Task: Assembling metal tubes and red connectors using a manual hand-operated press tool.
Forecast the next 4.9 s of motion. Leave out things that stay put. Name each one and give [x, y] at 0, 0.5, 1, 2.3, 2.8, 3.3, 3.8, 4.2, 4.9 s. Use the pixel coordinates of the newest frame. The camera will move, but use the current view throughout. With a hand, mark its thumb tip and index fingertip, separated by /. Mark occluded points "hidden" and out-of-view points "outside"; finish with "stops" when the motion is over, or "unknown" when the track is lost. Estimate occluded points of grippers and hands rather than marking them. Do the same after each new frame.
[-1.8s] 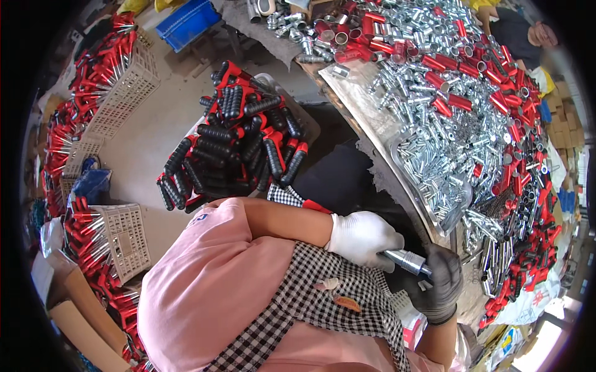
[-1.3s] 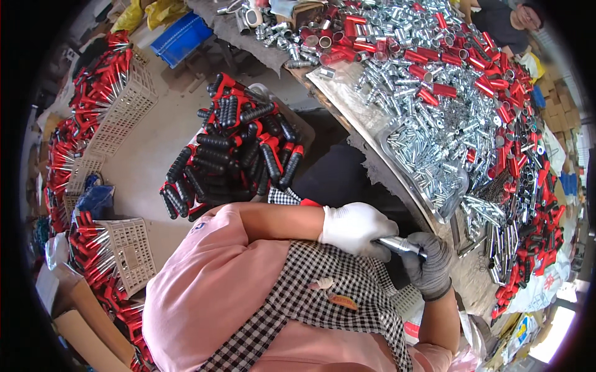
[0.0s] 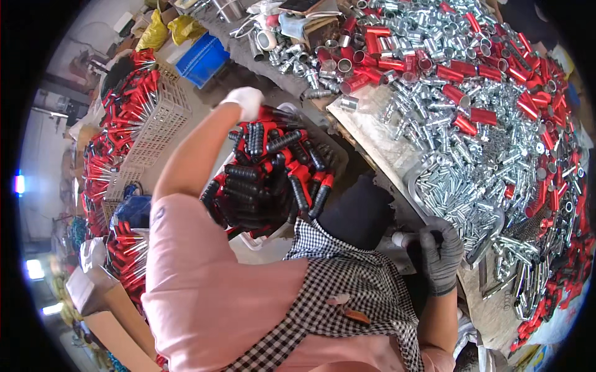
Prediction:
red metal sleeve: hidden hidden hidden hidden hidden [477, 212] [479, 224] stops
slim steel piston rod: hidden hidden hidden hidden hidden hidden [494, 297] [455, 266] [451, 265]
left hand: [253, 116]/[256, 110] [275, 115]/[264, 103] unknown
right hand: [423, 235]/[429, 222] [454, 221]/[459, 213] [447, 223]/[456, 213] [433, 224]/[444, 218] [486, 267]/[498, 259] [499, 282]/[503, 276] [502, 300]/[479, 301] [450, 272]/[446, 262] [446, 281]/[455, 248]

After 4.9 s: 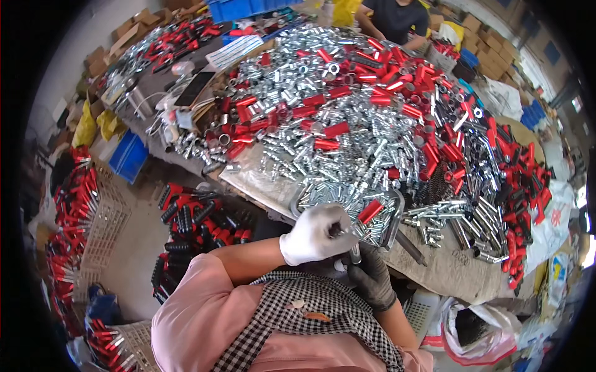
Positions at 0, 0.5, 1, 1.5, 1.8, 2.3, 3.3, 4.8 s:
slim steel piston rod: [355, 253] [414, 244] [405, 231] [408, 235] [405, 233] [406, 237] [382, 238] [397, 266]
small steel fitting: hidden hidden hidden hidden hidden hidden [363, 219] [381, 165]
left hand: [350, 240]/[344, 235] [369, 238]/[372, 232] [387, 237]/[394, 232] [412, 127]/[404, 121] [426, 91]/[421, 86] [427, 101]/[434, 91] [361, 219]/[356, 217] [382, 174]/[388, 165]
right hand: [356, 267]/[353, 239] [412, 251]/[410, 235] [403, 243]/[400, 231] [404, 246]/[401, 233] [402, 246]/[400, 233] [406, 247]/[401, 238] [381, 256]/[384, 241] [394, 287]/[402, 274]

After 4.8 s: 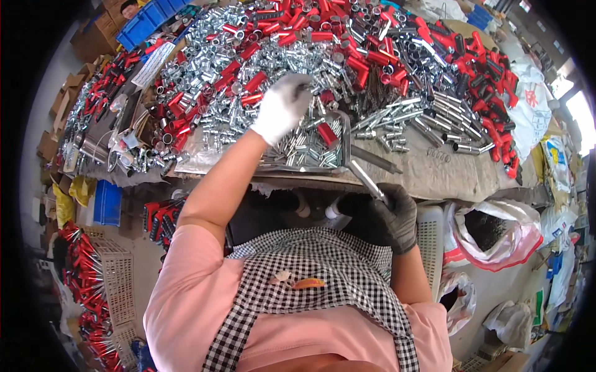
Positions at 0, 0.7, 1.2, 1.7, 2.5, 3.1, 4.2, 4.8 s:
slim steel piston rod: [367, 181] [362, 193] [410, 200] [409, 199] [311, 227] hidden hidden hidden
small steel fitting: [304, 91] [345, 183] [402, 182] [401, 181] hidden hidden hidden hidden
steel barrel tube: hidden hidden [435, 138] [423, 116] [294, 223] [334, 200] [321, 211] [319, 224]
left hand: [309, 98]/[313, 88] [342, 194]/[353, 181] [428, 137]/[433, 131] [423, 106]/[420, 92] [290, 212]/[292, 214] [291, 152]/[296, 143] [308, 203]/[308, 204] [311, 233]/[315, 214]
right hand: [372, 204]/[377, 189] [362, 206]/[360, 177] [406, 216]/[414, 205] [405, 216]/[415, 204] [298, 245]/[300, 203] [339, 218]/[338, 210] [315, 228]/[321, 204] [321, 239]/[327, 214]

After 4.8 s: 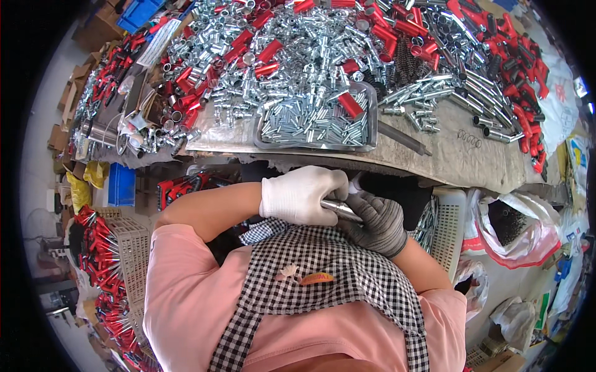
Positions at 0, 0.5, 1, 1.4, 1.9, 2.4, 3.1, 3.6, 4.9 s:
red metal sleeve: [350, 105] [350, 105] [347, 81] [328, 108] [338, 140] [313, 170] [308, 162] [307, 168] [304, 163]
steel barrel tube: [339, 208] [354, 188] [402, 167] [363, 172] [342, 184] [305, 215] hidden hidden hidden
dark coil spring: hidden hidden hidden hidden hidden hidden hidden [386, 65] [326, 156]
left hand: [330, 218]/[335, 196] [344, 193]/[353, 170] [347, 95]/[354, 74] [321, 113]/[329, 83] [327, 127]/[349, 117] [326, 177]/[335, 172] [324, 184]/[320, 181] [320, 187]/[311, 188] [316, 182]/[307, 163]
right hand: [340, 223]/[348, 197] [368, 210]/[370, 183] [407, 205]/[397, 186] [381, 211]/[362, 189] [349, 202]/[330, 180] [380, 126]/[391, 112] [373, 61]/[387, 46] [379, 69]/[379, 60] [341, 155]/[338, 143]

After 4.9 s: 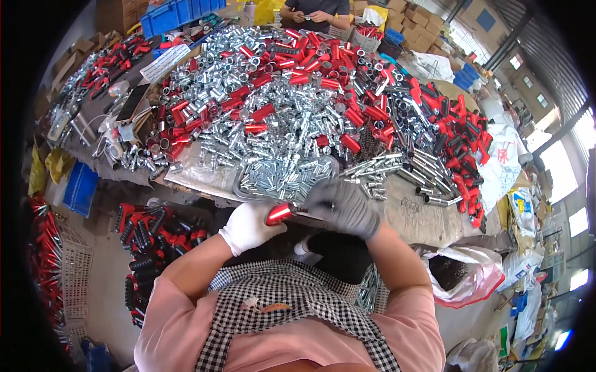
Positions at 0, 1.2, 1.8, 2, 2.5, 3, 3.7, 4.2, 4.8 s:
red metal sleeve: [278, 214] [259, 186] [261, 184] [259, 183] [273, 218] [292, 262] [288, 247] [289, 242] [292, 241]
steel barrel tube: hidden hidden hidden hidden [221, 219] [246, 267] [239, 246] [235, 231] [242, 227]
dark coil spring: [300, 209] [269, 177] [271, 174] [268, 173] [294, 216] hidden hidden hidden hidden
red pistol-grip handle: hidden [295, 50] [309, 46] [329, 54] [334, 215] [338, 236] [325, 250] stops
left hand: [286, 231]/[279, 215] [269, 198]/[260, 191] [272, 197]/[261, 190] [272, 197]/[264, 186] [262, 222]/[258, 212] [282, 285]/[278, 274] [280, 260]/[275, 248] [272, 243]/[271, 234] [279, 241]/[274, 236]
right hand: [312, 210]/[311, 200] [284, 47]/[298, 46] [305, 47]/[312, 36] [329, 66]/[343, 42] [328, 224]/[321, 204] [330, 260]/[313, 256] [320, 260]/[305, 238] stops

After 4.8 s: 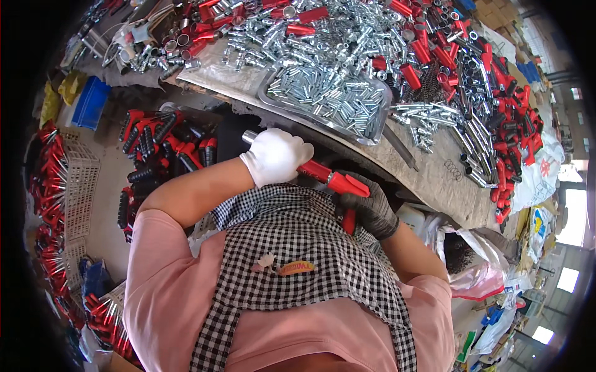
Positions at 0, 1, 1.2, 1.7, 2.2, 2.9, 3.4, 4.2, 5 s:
red metal sleeve: [316, 170] [311, 181] [320, 164] [318, 172] [319, 171] [308, 186] [318, 136] [279, 171] hidden
steel barrel tube: [259, 141] [253, 124] [251, 120] [250, 140] [256, 133] [270, 107] [285, 82] [278, 101] [299, 154]
red pistol-grip handle: [351, 193] [351, 194] [348, 198] [354, 198] [348, 198] [344, 197] [335, 180] [283, 189] hidden
left hand: [299, 166]/[295, 159] [294, 186]/[289, 179] [299, 146]/[294, 142] [293, 170]/[291, 158] [295, 164]/[293, 154] [289, 190]/[292, 181] [268, 82]/[279, 76] [277, 161]/[265, 161] [309, 164]/[314, 149]
right hand: [343, 200]/[336, 174] [340, 207]/[332, 181] [349, 186]/[325, 181] [343, 203]/[335, 176] [335, 200]/[334, 179] [335, 199]/[330, 173] [328, 176]/[336, 146] [330, 181]/[337, 140] [402, 110]/[395, 105]

